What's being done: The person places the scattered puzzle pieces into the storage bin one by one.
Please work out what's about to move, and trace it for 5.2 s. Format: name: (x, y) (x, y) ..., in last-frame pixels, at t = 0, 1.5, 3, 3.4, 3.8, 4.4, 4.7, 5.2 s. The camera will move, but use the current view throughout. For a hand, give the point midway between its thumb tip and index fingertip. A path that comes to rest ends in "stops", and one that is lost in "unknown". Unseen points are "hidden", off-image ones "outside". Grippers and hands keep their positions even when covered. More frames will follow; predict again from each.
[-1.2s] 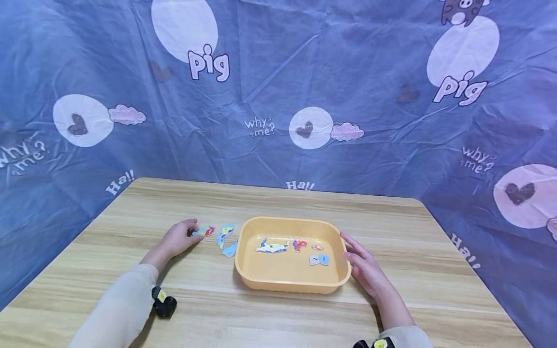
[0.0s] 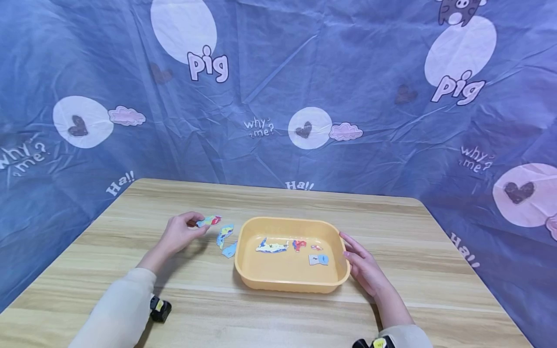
green and red puzzle piece: (209, 221) (253, 217) (290, 231) (293, 238) (295, 246) (295, 253) stops
left hand: (209, 225) (253, 219) (291, 232) (295, 239) (298, 247) (299, 255) (299, 258) (299, 261)

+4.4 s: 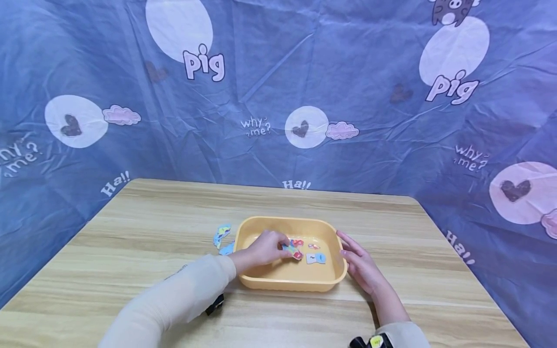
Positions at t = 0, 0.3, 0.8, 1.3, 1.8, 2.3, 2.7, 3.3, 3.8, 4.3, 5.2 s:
left hand: (297, 255) (296, 257) (297, 260) (293, 261) (291, 262) (291, 258) (293, 239) (266, 212) (231, 213) (225, 227) (231, 247)

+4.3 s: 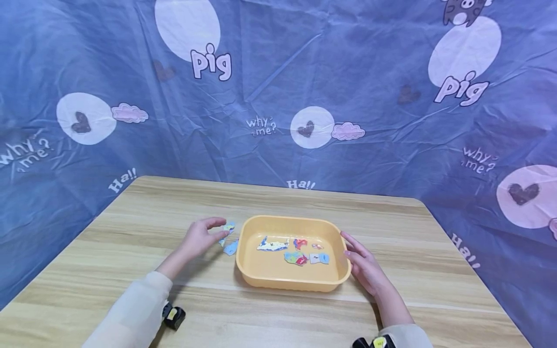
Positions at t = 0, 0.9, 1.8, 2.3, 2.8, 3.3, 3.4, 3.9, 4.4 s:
blue puzzle piece with pink spot: (231, 248) (231, 248) (231, 248) (231, 247) (231, 246) (228, 240) (228, 238) (225, 235) (221, 222)
left hand: (231, 229) (237, 248) (236, 253) (235, 252) (235, 251) (230, 245) (228, 244) (225, 240) (220, 228)

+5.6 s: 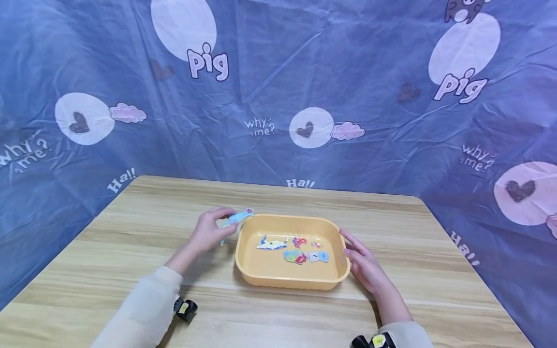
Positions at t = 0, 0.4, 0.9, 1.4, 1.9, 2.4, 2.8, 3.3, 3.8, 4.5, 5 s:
blue puzzle piece with pink spot: (241, 217) (252, 219) (267, 224) (275, 230) (277, 238) (276, 244) (275, 248) (274, 251) (272, 253) stops
left hand: (240, 221) (251, 223) (266, 229) (275, 236) (277, 241) (277, 246) (274, 255) (276, 255) (271, 259) (268, 260) (266, 260)

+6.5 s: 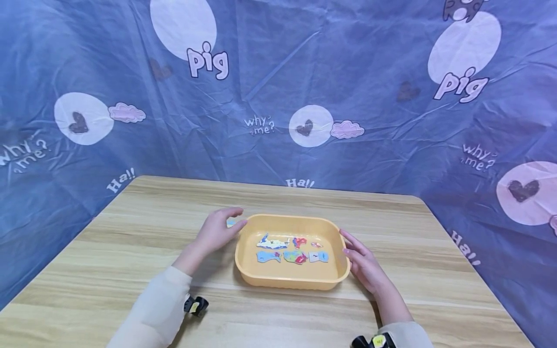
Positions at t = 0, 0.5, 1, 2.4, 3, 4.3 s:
blue and yellow puzzle piece: (231, 223) (231, 223) (231, 223) (225, 231) (225, 231) (226, 235)
left hand: (248, 217) (228, 221) (226, 236) (218, 238) (216, 236) (222, 247)

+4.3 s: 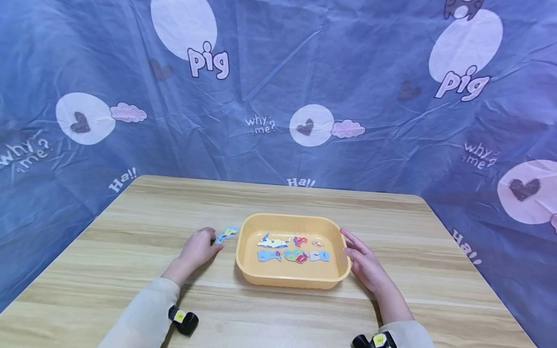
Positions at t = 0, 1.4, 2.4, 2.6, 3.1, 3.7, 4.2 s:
blue and yellow puzzle piece: (226, 234) (226, 224) (256, 216) (262, 217) (286, 224) (302, 235) (309, 243)
left hand: (222, 246) (222, 234) (249, 225) (256, 226) (280, 234) (294, 242) (302, 250)

